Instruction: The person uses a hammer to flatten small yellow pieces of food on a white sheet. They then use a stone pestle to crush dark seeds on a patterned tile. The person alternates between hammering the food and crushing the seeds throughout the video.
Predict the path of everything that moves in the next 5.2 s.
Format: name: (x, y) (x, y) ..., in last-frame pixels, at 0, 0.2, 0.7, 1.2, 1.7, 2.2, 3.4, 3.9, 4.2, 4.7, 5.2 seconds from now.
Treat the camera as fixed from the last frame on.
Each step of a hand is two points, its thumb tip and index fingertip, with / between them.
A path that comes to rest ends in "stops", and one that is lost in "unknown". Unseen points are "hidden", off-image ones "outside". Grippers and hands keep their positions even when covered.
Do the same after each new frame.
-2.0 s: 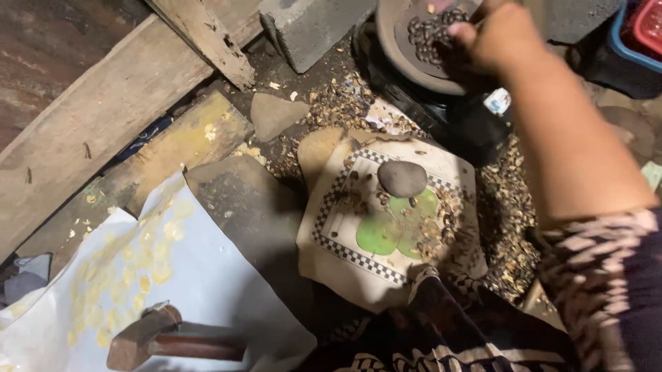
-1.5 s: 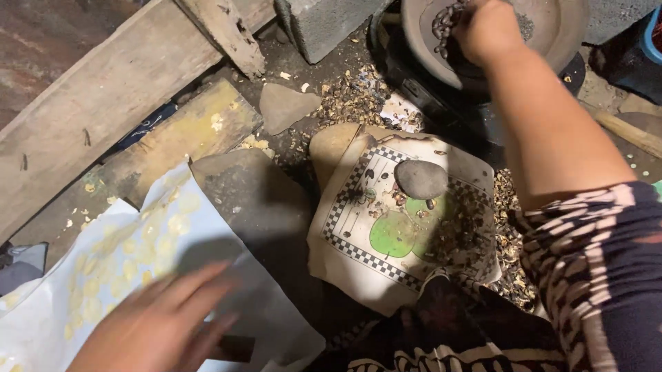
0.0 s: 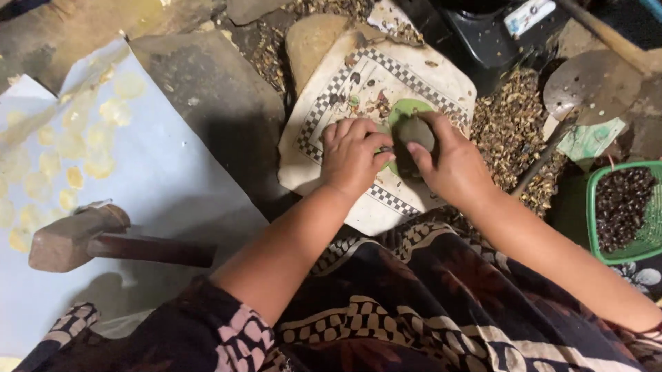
round grey stone pestle: (415, 135) (383, 150) (403, 139) (416, 136) (387, 127) (386, 120) (368, 120) (406, 88) (397, 103) (448, 90) (442, 101)
left hand: (389, 159)/(386, 143) (363, 150)/(367, 134) (370, 146)/(367, 134) (350, 145)/(354, 130) (347, 144)/(349, 129) (351, 141)/(349, 131) (333, 140)/(327, 110) (345, 140)/(330, 107) (351, 142)/(337, 104) (351, 143)/(319, 104) (336, 132)/(320, 105)
right hand: (409, 154)/(420, 119) (379, 162)/(385, 128) (394, 149)/(406, 127) (405, 154)/(419, 126) (385, 153)/(389, 120) (384, 146)/(387, 116) (366, 146)/(369, 108) (389, 106)/(402, 71) (398, 108)/(413, 78) (437, 105)/(452, 74) (394, 96)/(397, 83)

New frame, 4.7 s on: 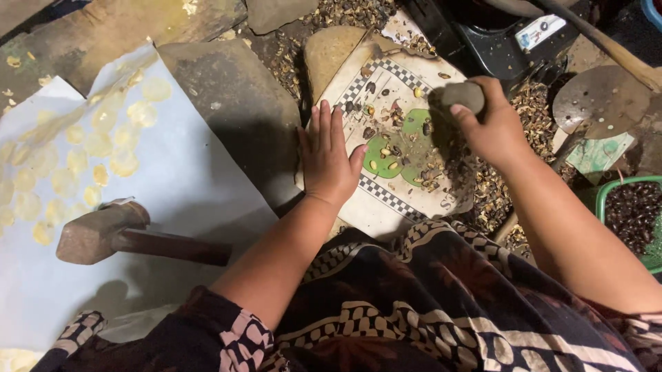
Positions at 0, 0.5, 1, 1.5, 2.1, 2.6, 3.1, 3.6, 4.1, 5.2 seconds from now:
metal hammer with dark wooden handle: (124, 238) (124, 238) (124, 238) (124, 238) (124, 238) (124, 238) (124, 238) (124, 238) (166, 201) (141, 100)
round grey stone pestle: (461, 98) (455, 109) (449, 119) stops
handful of pale yellow kernels: (385, 160) (385, 160) hidden hidden hidden (366, 145) (372, 152) outside hidden hidden
left hand: (366, 147)/(337, 109) (351, 137)/(338, 110) (380, 132)/(378, 125) (374, 127)/(385, 133) (377, 153)/(376, 160) (378, 124)/(379, 135) (374, 119)/(391, 128) outside (143, 139)/(139, 129) (156, 147)/(150, 134)
right hand: (451, 112)/(467, 83) (408, 104)/(411, 91) (396, 127)/(389, 132) (456, 8)/(456, 15) (391, 161)/(395, 151) (410, 158)/(408, 148) (391, 148)/(387, 145) (304, 158)/(278, 132) (182, 215)/(212, 196) (166, 123)/(197, 110)

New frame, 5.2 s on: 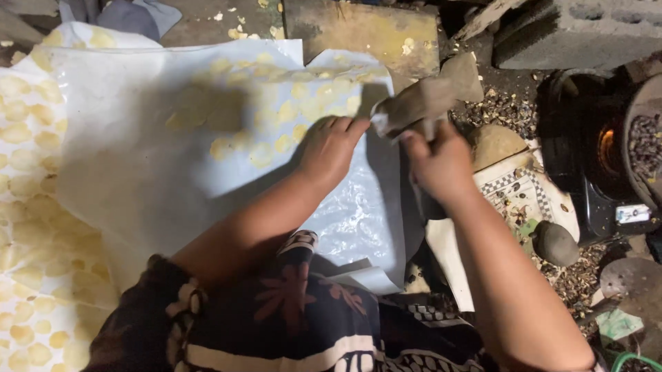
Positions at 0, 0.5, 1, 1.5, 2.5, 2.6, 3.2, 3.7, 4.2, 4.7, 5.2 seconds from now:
metal hammer with dark wooden handle: (416, 114) (384, 124) (384, 118) (445, 92) (453, 107) (420, 133) (339, 169) (330, 165) (340, 130) (343, 179) (364, 201)
left hand: (356, 138)/(360, 127) (333, 163)/(333, 144) (305, 156)/(306, 148) (335, 141)/(334, 124) (324, 159)/(314, 155) (314, 160)/(304, 148) (285, 158)/(265, 131) (284, 159)/(264, 130) (285, 158)/(263, 129) (280, 141)/(255, 107) (233, 166)/(220, 129)
right hand: (404, 134)/(422, 136) (382, 148)/(402, 146) (378, 139)/(400, 136) (420, 132)/(421, 143) (410, 151)/(401, 193) (389, 171)/(387, 182) (340, 186)/(368, 180) (334, 182)/(357, 176) (347, 159)/(370, 154) (348, 206)/(370, 191) (551, 207)/(544, 201)

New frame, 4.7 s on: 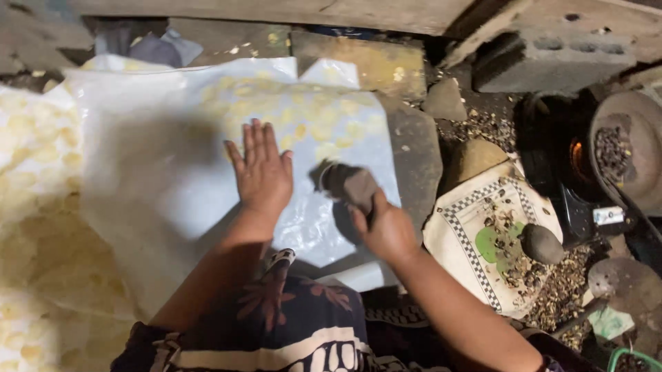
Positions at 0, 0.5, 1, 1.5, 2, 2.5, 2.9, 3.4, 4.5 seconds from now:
metal hammer with dark wooden handle: (350, 187) (368, 206) stops
round grey stone pestle: (542, 244) (542, 244) (542, 244) (542, 244) (542, 244) (553, 246) (522, 241) (520, 237) (511, 246)
left hand: (291, 156)/(269, 127) (250, 177)/(239, 145) (343, 182)/(379, 158) (595, 158)/(572, 164) (500, 228)/(496, 226) (491, 238)/(497, 230) (492, 235)/(498, 228) (492, 231)/(497, 225) (492, 232)/(507, 228)
right hand: (354, 213)/(373, 199) (534, 209)/(528, 203) (611, 134)/(629, 152) (636, 148)/(635, 152) (521, 259)/(520, 251) (556, 252)/(565, 236) (526, 252)/(536, 232) (522, 243)/(531, 230) (510, 262)/(518, 237)

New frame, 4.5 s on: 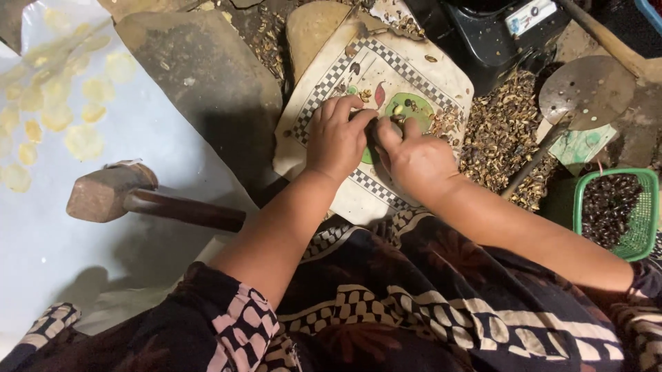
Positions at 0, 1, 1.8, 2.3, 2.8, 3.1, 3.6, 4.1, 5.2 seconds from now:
round grey stone pestle: (385, 134) (393, 119) (384, 111) (379, 113) (378, 101) (373, 115) (366, 97) (359, 108) (360, 115)
left hand: (362, 126)/(374, 113) (356, 128)/(359, 116) (350, 122)/(351, 113) (357, 125)/(354, 109) (346, 119)/(343, 109) (347, 123)/(343, 107) (333, 115)/(330, 104) (330, 127)/(316, 95) (368, 156)/(322, 93)
right hand: (382, 158)/(380, 122) (383, 137)/(396, 105) (377, 131)/(385, 98) (379, 131)/(385, 98) (376, 122)/(384, 93) (377, 134)/(378, 102) (365, 113)/(376, 87) (361, 127)/(366, 91) (371, 136)/(361, 104)

